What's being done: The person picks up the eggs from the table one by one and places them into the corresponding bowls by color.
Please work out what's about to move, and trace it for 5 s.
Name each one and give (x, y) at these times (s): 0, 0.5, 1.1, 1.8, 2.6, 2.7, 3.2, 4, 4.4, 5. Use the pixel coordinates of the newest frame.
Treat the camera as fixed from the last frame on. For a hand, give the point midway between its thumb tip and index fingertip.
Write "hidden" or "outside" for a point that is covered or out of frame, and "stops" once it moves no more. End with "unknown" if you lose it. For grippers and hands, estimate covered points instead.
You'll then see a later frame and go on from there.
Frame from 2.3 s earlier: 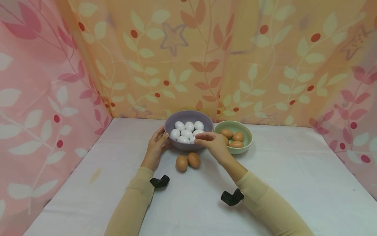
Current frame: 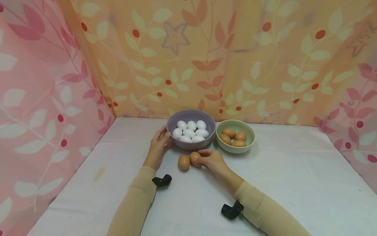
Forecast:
brown egg: (196, 159) (206, 154) (226, 139) (234, 134) stops
right hand: (195, 156) (206, 151) (227, 136) (235, 131) (234, 131) (234, 132) (234, 130) (208, 145) (196, 156) (185, 160)

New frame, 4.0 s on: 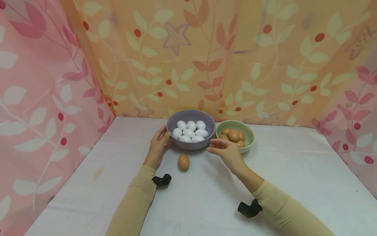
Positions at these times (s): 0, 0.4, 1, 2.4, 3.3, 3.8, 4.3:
brown egg: (184, 163) (184, 163) (184, 162) (200, 159) (215, 143) (224, 130) (226, 125)
right hand: (208, 145) (196, 156) (185, 160) (199, 158) (216, 140) (222, 127) (225, 122)

